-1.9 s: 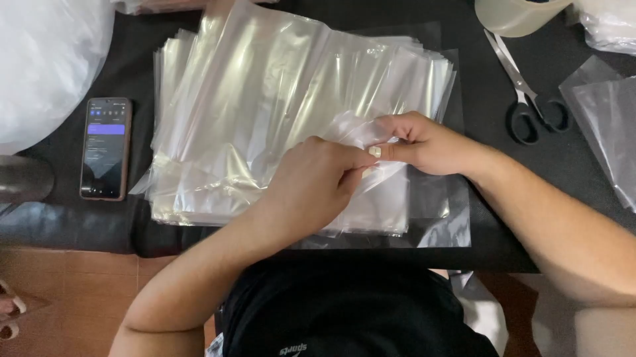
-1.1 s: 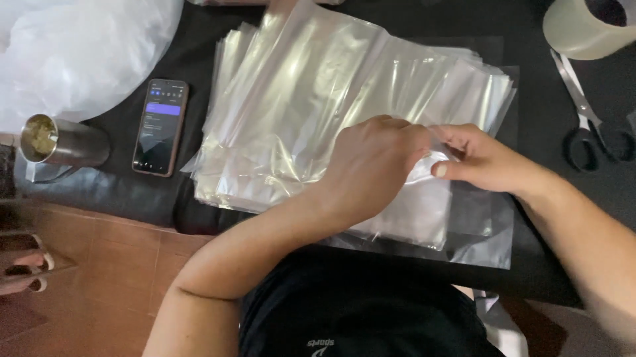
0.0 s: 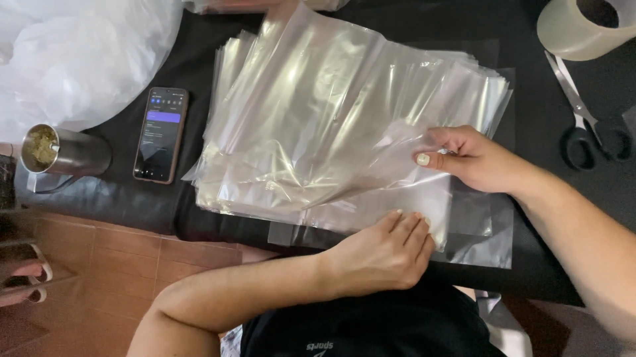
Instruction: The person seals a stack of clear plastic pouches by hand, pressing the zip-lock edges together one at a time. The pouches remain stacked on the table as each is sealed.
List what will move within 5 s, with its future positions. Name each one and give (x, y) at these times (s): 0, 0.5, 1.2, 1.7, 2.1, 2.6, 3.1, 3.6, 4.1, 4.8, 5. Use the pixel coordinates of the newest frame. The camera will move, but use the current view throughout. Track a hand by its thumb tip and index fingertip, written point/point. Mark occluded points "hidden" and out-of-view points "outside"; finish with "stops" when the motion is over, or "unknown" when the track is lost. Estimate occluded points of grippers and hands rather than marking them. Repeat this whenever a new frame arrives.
left hand: (431, 243)/(421, 237) (409, 220)/(415, 228) (404, 166)/(433, 146) (428, 244)/(426, 233) (436, 238)/(440, 230) (422, 199)/(429, 197) (431, 184)/(422, 182) (439, 196)/(445, 175) (422, 155)/(445, 123) (418, 239)/(421, 230) (405, 212)/(414, 205)
right hand: (419, 160)/(431, 172) (421, 160)/(420, 168) (430, 168)/(418, 168) (418, 153)/(440, 166) (415, 154)/(438, 166) (417, 156)/(414, 164) (417, 156)/(408, 164) (419, 155)/(411, 163) (426, 170)/(406, 156) (416, 163)/(400, 157) (418, 168)/(402, 163)

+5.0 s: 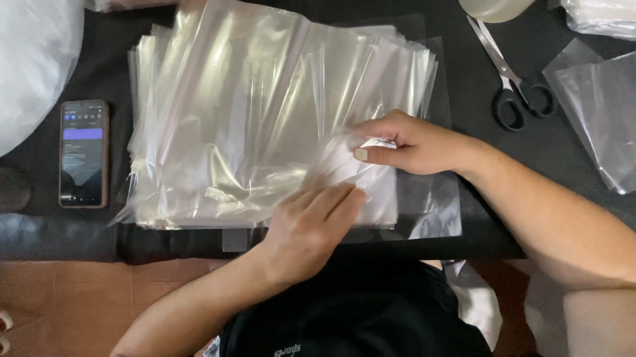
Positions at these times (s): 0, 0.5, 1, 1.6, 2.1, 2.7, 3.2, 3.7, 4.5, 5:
left hand: (351, 204)/(361, 195) (382, 221)/(385, 197) (368, 204)/(371, 207) (375, 221)/(351, 224) (340, 162)/(334, 175) (384, 225)/(390, 211) (359, 209)/(359, 212) (351, 149)/(344, 157) (372, 205)/(368, 209) (373, 190)/(358, 187)
right hand: (361, 155)/(344, 153) (350, 156)/(346, 157) (350, 156)/(352, 161) (365, 154)/(359, 161) (389, 204)/(352, 162) (364, 155)/(365, 158) (364, 155)/(365, 158) (375, 173)/(358, 153) (359, 157)/(355, 154) (364, 160)/(357, 156)

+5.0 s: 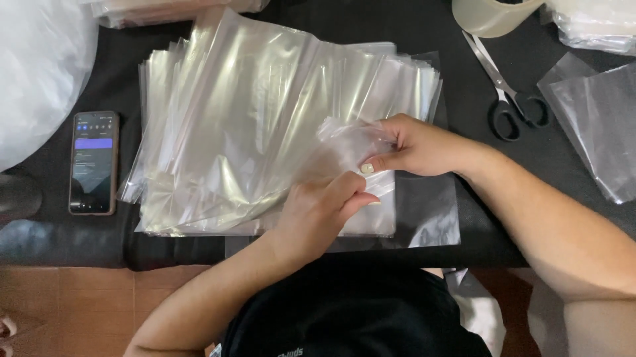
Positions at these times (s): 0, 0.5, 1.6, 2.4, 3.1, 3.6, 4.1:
left hand: (373, 198)/(358, 194) (355, 171)/(362, 168) (366, 208)/(377, 208) (376, 234)/(386, 219) (371, 203)/(352, 202) (359, 180)/(343, 182) (362, 185)/(346, 177)
right hand: (364, 168)/(357, 164) (362, 162)/(356, 162) (354, 166)/(374, 172) (356, 170)/(368, 172) (360, 168)/(362, 169) (380, 160)/(367, 160) (376, 179)/(366, 174)

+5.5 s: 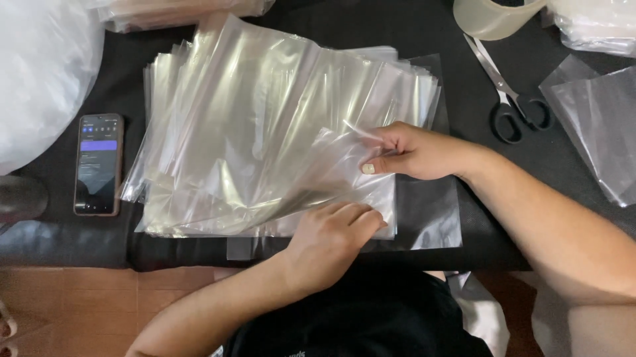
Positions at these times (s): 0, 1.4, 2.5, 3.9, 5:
left hand: (371, 220)/(375, 224) (369, 214)/(363, 225) (371, 218)/(366, 228) (347, 187)/(356, 193) (370, 226)/(375, 224)
right hand: (357, 170)/(353, 176) (363, 173)/(355, 172) (354, 174)/(352, 173) (358, 173)/(358, 174) (362, 180)/(338, 162)

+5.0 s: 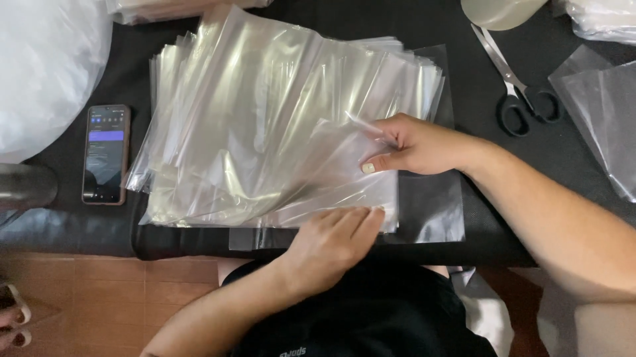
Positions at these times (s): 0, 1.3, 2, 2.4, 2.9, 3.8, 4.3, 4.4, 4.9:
left hand: (371, 218)/(376, 216) (375, 211)/(368, 216) (386, 230)/(390, 215) (375, 217)/(374, 223) (352, 170)/(355, 170) (371, 212)/(379, 215) (357, 165)/(370, 161) (381, 215)/(391, 200) (371, 218)/(378, 218)
right hand: (364, 172)/(341, 154) (357, 167)/(359, 168) (362, 169)/(358, 168) (359, 167)/(360, 167) (374, 153)/(358, 152) (357, 162)/(362, 166) (373, 171)/(366, 161) (360, 173)/(368, 167) (362, 167)/(375, 166)

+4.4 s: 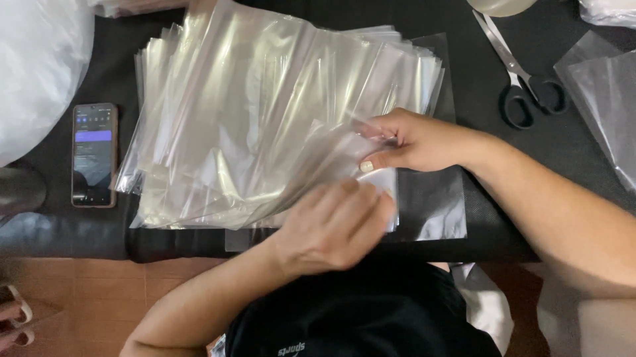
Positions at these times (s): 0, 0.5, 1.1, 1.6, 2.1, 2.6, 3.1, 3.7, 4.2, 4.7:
left hand: (380, 215)/(390, 200) (369, 217)/(377, 217) (355, 187)/(369, 171) (374, 225)/(381, 219) (353, 176)/(361, 168) (387, 229)/(388, 219) (359, 214)/(364, 214) (363, 201)/(352, 199) (350, 169)/(347, 168) (381, 217)/(383, 211)
right hand: (357, 170)/(365, 164) (359, 164)/(373, 163) (361, 169)/(366, 164) (360, 168)/(381, 159) (358, 160)/(356, 164) (362, 162)/(363, 165) (356, 160)/(352, 167) (355, 161)/(352, 167) (365, 155)/(356, 159) (360, 163)/(372, 164)

